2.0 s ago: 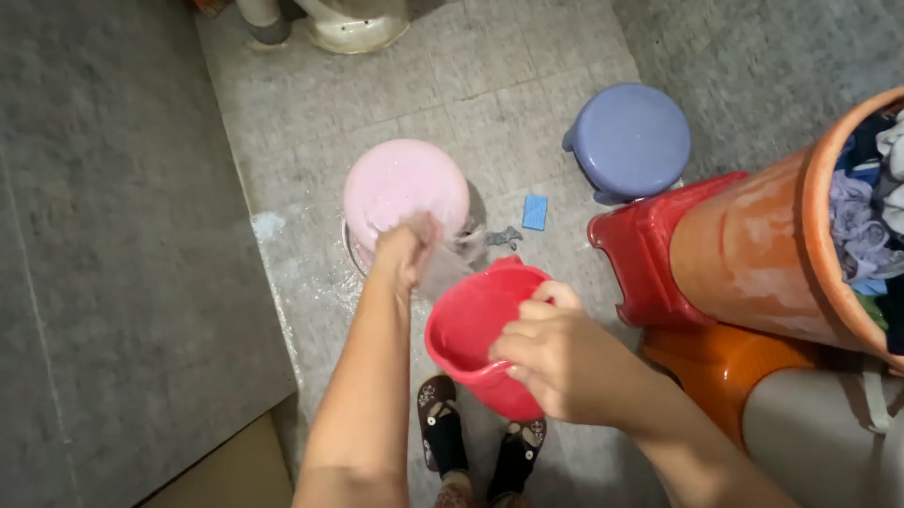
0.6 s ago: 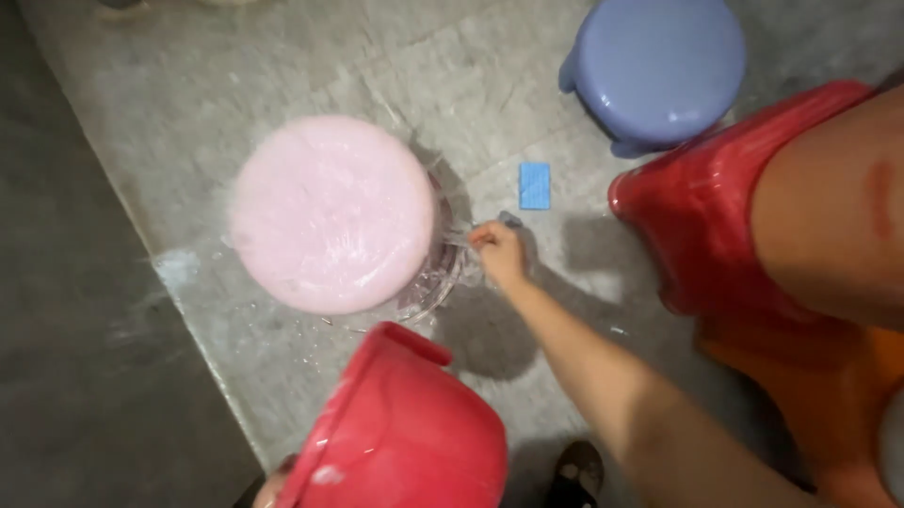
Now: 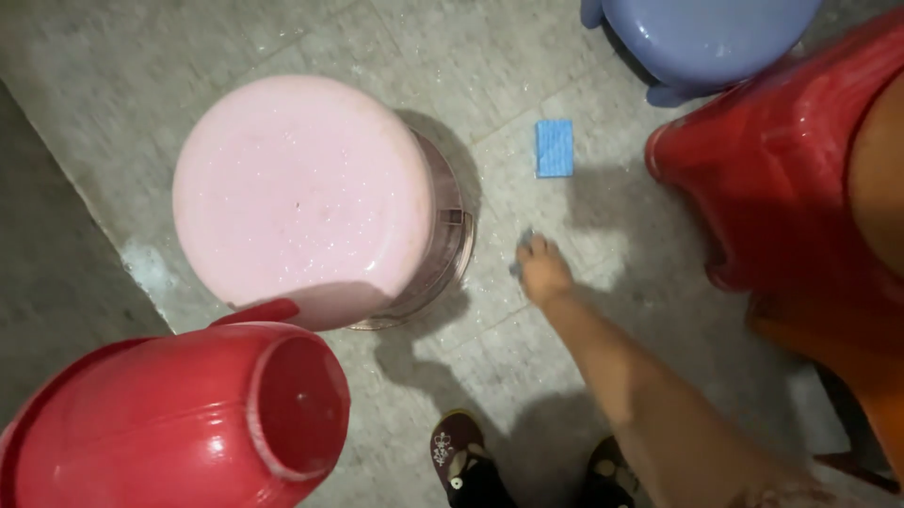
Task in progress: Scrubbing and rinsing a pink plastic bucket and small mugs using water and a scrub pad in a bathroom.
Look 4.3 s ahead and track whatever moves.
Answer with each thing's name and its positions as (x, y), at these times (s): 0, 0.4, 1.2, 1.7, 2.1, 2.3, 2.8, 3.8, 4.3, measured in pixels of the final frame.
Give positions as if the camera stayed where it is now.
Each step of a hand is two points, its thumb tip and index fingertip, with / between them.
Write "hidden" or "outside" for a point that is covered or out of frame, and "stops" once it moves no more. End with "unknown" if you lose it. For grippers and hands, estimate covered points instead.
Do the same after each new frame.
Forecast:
red plastic mug: hidden (409, 432) (591, 246) (588, 223) outside outside outside outside hidden
dark grey scrub pad: (524, 243) (544, 327) (665, 266) (660, 195) (646, 210) (638, 219) (618, 240) stops
right hand: (523, 275)/(519, 250) (539, 310)/(536, 322) (672, 269)/(679, 235) (661, 214)/(660, 197) (850, 198)/(775, 177) outside unknown

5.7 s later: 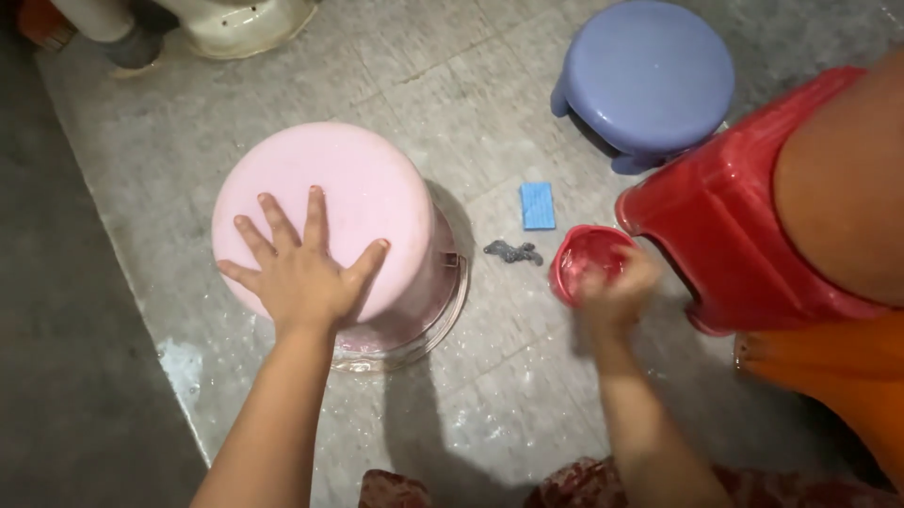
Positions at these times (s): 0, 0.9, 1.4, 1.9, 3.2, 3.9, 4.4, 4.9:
pink plastic bucket: (336, 240) (329, 229) (333, 247) (338, 219) (339, 216) (328, 207) (326, 210) (322, 212)
red plastic mug: (590, 265) (612, 246) stops
dark grey scrub pad: (513, 253) (469, 320) (484, 228) (474, 211) (470, 235) (446, 329) (460, 240) (458, 238)
left hand: (388, 247)/(313, 188) (374, 225)/(286, 189) (362, 310)/(323, 222) (384, 250)/(313, 186) (383, 261)/(318, 188) (357, 194)/(267, 140) (352, 222)/(296, 134) (361, 198)/(275, 139)
right hand: (596, 274)/(609, 262) (460, 294)/(461, 297) (469, 208)/(469, 207) (476, 218)/(475, 199) (481, 235)/(478, 230) (456, 328)/(452, 319) (468, 250)/(465, 236) (463, 236)/(461, 227)

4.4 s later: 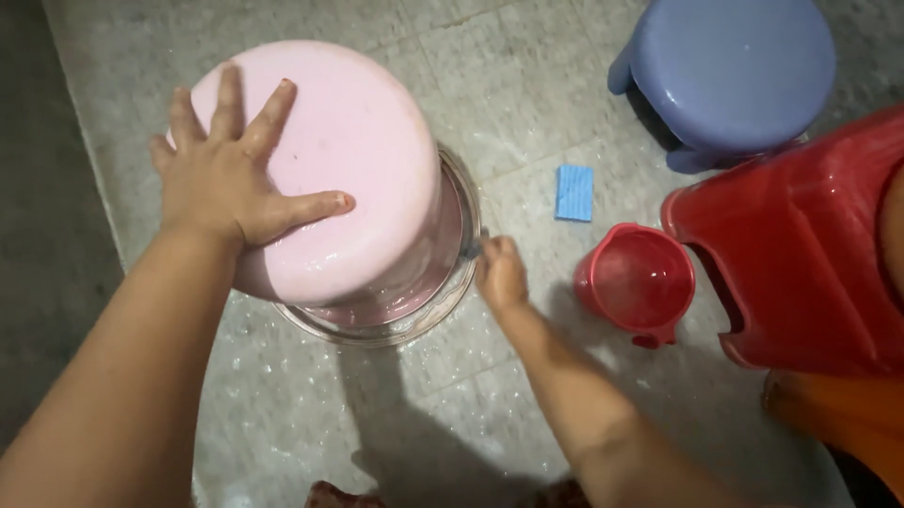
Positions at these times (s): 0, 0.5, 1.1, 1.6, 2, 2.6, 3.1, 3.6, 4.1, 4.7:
pink plastic bucket: (319, 189) (314, 184) (306, 185) (307, 190) (310, 191) (301, 204) (360, 244) (359, 283) (401, 259) (377, 310)
dark grey scrub pad: (473, 247) (470, 243) (456, 293) (456, 162) (466, 194) (483, 247) (508, 240) (521, 272) (545, 285) (550, 340)
left hand: (350, 219)/(294, 87) (367, 190)/(264, 87) (361, 183)/(248, 87) (369, 192)/(254, 92) (367, 189)/(254, 93) (357, 189)/(236, 93) (408, 236)/(281, 146) (284, 270)/(159, 273) (214, 365)/(315, 336) (221, 355)/(120, 337)
right hand: (479, 260)/(478, 242) (476, 240)/(475, 230) (464, 288)/(464, 274) (460, 157)/(460, 156) (471, 190)/(472, 183) (480, 239)/(477, 235) (516, 225)/(496, 227) (536, 253)/(516, 249) (557, 267)/(525, 230) (540, 328)/(510, 308)

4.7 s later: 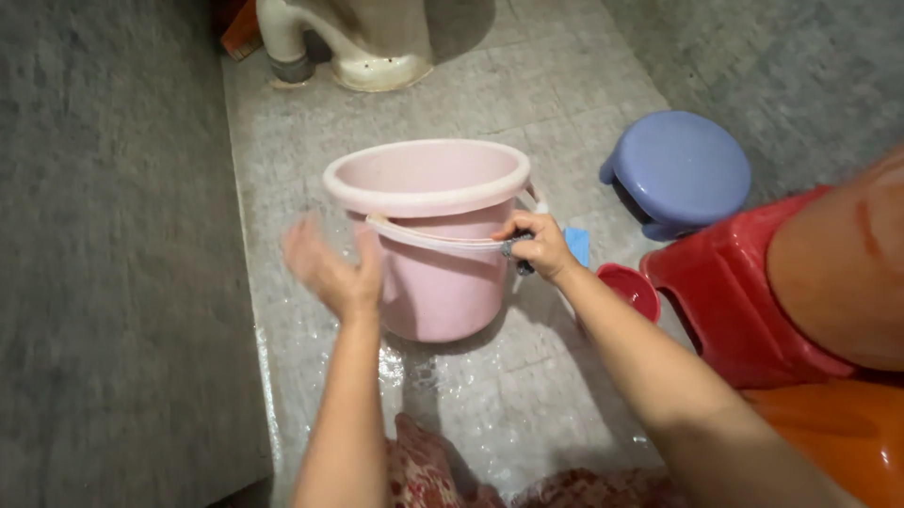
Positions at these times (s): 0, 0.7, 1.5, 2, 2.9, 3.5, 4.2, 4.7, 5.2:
pink plastic bucket: (431, 237) (437, 248) (477, 243) (448, 243) (436, 241) (431, 256) (429, 259) stops
dark grey scrub pad: (520, 254) (558, 285) (588, 187) (626, 279) (473, 198) (495, 128) (400, 220) (451, 166) (477, 145)
left hand: (365, 237)/(321, 225) (518, 284)/(496, 290) (419, 211)/(383, 195) (394, 233)/(387, 255) (407, 244)/(408, 236) (396, 246)/(404, 254) (400, 244)/(405, 232) (421, 233)/(418, 212) (425, 233)/(423, 217)
right hand: (514, 247)/(499, 238) (563, 269)/(557, 243) (574, 199)/(557, 175) (628, 252)/(626, 256) (471, 202)/(478, 169) (487, 129)/(485, 120) (411, 213)/(404, 204) (458, 169)/(456, 166) (483, 150)/(482, 148)

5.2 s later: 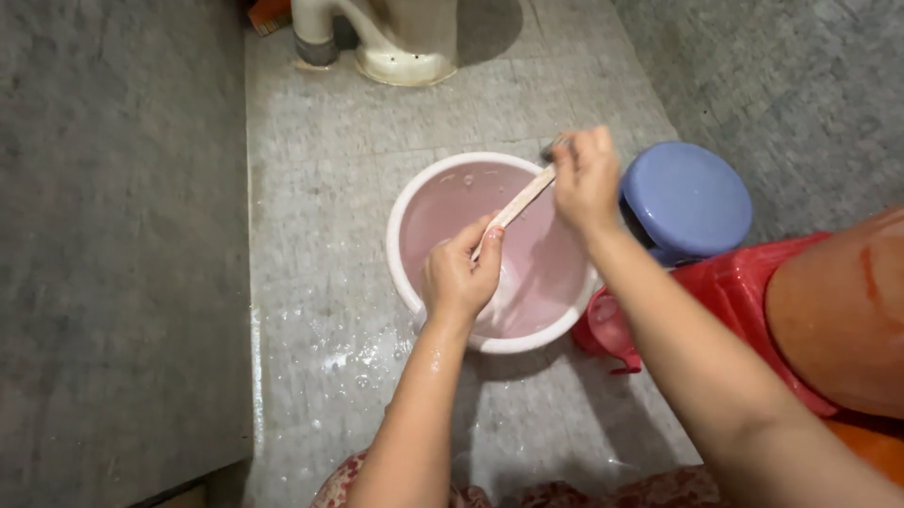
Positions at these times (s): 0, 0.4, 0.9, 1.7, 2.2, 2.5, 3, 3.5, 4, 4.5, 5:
dark grey scrub pad: (552, 150) (553, 147) (516, 188) (554, 151) (567, 142) (491, 202) (567, 174) (488, 195) (477, 188) (468, 181) (502, 152)
left hand: (500, 232)/(496, 216) (497, 233)/(492, 219) (497, 234)/(494, 219) (499, 233)/(493, 220) (493, 229)/(489, 216) (488, 229)/(485, 214) (490, 222)/(486, 210) (481, 229)/(479, 220) (395, 280)/(441, 293) (407, 282)/(428, 313) (404, 285)/(420, 314)
right hand: (558, 156)/(558, 154) (561, 142)/(562, 144) (531, 184)/(534, 180) (559, 148)/(562, 152) (574, 128)/(577, 134) (499, 198)/(503, 193) (570, 150)/(563, 157) (498, 189)/(501, 183) (415, 299)/(416, 286) (477, 184)/(479, 177) (501, 144)/(502, 148)

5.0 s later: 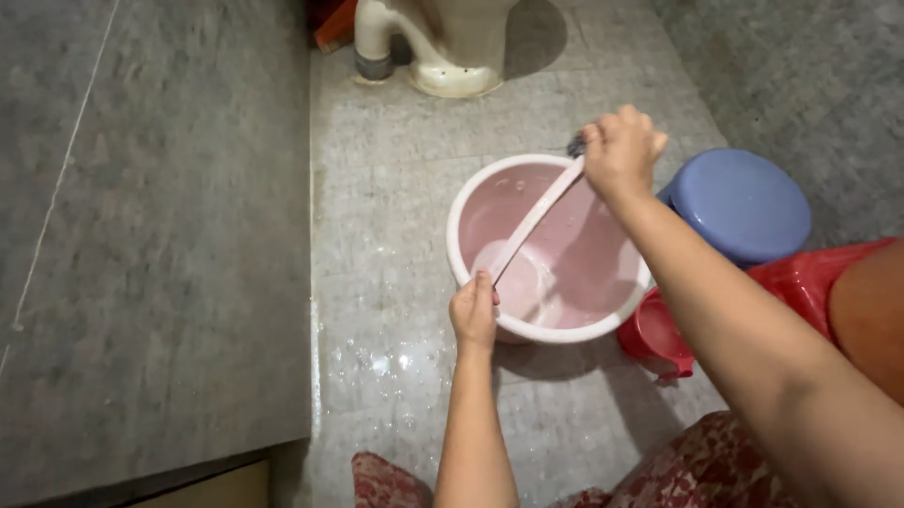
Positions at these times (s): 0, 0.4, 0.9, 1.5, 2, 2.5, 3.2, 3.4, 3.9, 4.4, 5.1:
pink plastic bucket: (551, 248) (549, 249) (546, 250) (547, 250) (555, 249) (578, 244) (595, 250) (596, 253) (584, 258) (562, 258) (552, 251)
dark grey scrub pad: (576, 145) (579, 145) (582, 145) (586, 145) (588, 192) (624, 188) (648, 193) (638, 227) (669, 283) (633, 336) (628, 332)
left hand: (478, 271)/(493, 299) (479, 278)/(493, 285) (476, 277)/(487, 304) (479, 280)/(487, 306) (478, 279)/(487, 284) (584, 208)/(570, 236) (596, 224)/(583, 250) (598, 231)/(584, 256) (649, 364)/(603, 353) (605, 371)/(588, 333) (601, 362)/(583, 330)
right hand: (576, 138)/(576, 142) (499, 247)/(500, 243) (523, 214)/(525, 215) (594, 133)/(594, 141) (596, 176)/(603, 188) (629, 171)/(621, 179) (662, 175)/(649, 186) (646, 211)/(645, 217) (678, 270)/(665, 275) (635, 340)/(640, 324) (631, 353)/(625, 331)

